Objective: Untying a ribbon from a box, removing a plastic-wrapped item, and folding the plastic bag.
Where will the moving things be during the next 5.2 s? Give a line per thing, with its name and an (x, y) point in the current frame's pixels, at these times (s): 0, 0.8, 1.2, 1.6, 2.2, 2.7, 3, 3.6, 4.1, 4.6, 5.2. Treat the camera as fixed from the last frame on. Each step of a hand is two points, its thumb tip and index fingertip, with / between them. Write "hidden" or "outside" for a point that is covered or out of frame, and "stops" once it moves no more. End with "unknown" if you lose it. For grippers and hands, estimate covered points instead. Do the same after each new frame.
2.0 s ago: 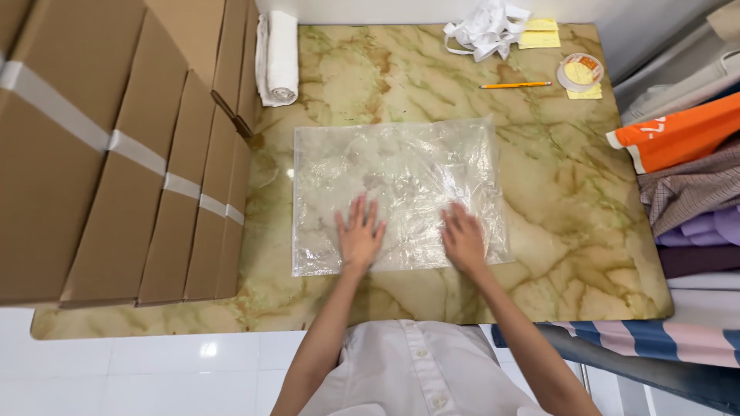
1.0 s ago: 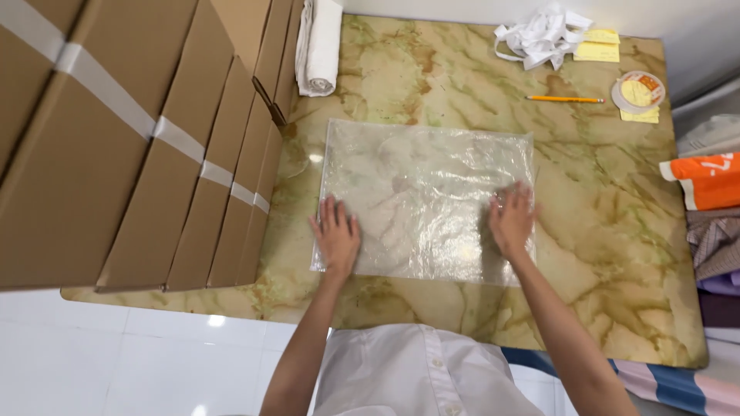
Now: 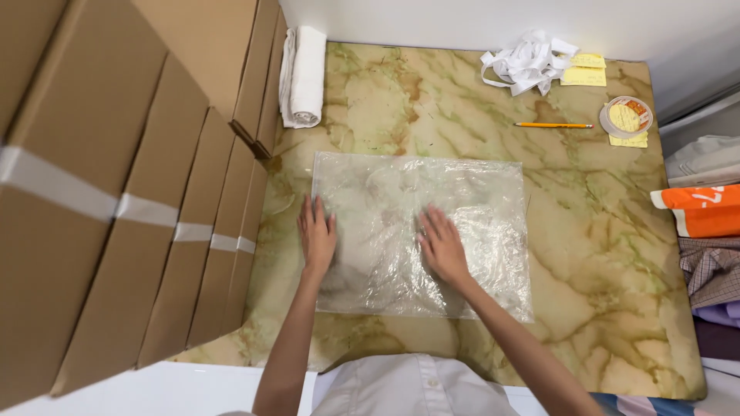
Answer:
clear plastic bag: (421, 236) (440, 267) (437, 275) (461, 250) (459, 253) (433, 247) (433, 242) (426, 239) (427, 235) (430, 239) (425, 244)
left hand: (334, 215)/(320, 195) (362, 238)/(354, 240) (374, 261)/(367, 264) (449, 273)/(449, 268) (411, 263)/(406, 258) (390, 239)/(383, 223) (418, 232)/(409, 209) (444, 195)/(445, 175) (405, 198)/(393, 177) (405, 235)/(397, 211) (430, 290)/(429, 264)
right hand: (417, 235)/(420, 212) (372, 292)/(370, 284) (381, 309)/(379, 273) (497, 251)/(498, 251) (510, 259)/(512, 259) (484, 255)/(495, 252) (449, 222)/(457, 203) (442, 215)/(453, 191) (444, 211)/(455, 188) (411, 273)/(414, 249) (443, 284)/(451, 259)

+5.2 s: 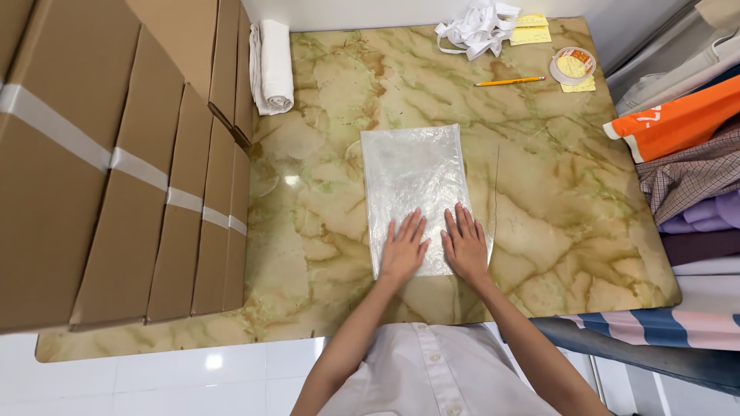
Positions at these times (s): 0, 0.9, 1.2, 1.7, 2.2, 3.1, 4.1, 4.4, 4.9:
clear plastic bag: (419, 200) (418, 199) (421, 199) (419, 206) (409, 198) (547, 216) (569, 205) (573, 206) (582, 220)
left hand: (430, 240)/(425, 218) (386, 239)/(380, 218) (390, 240)/(383, 219) (376, 229)/(365, 213) (370, 208)/(370, 204) (358, 192)/(363, 193) (362, 187)/(366, 189) (363, 187)/(368, 189) (367, 177)/(370, 179)
right hand: (441, 232)/(445, 210) (467, 227)/(475, 228) (469, 229)/(483, 223) (455, 221)/(470, 211) (446, 205)/(452, 201) (590, 225)/(602, 221) (509, 209)/(507, 183) (517, 212)/(511, 185) (521, 192)/(521, 174)

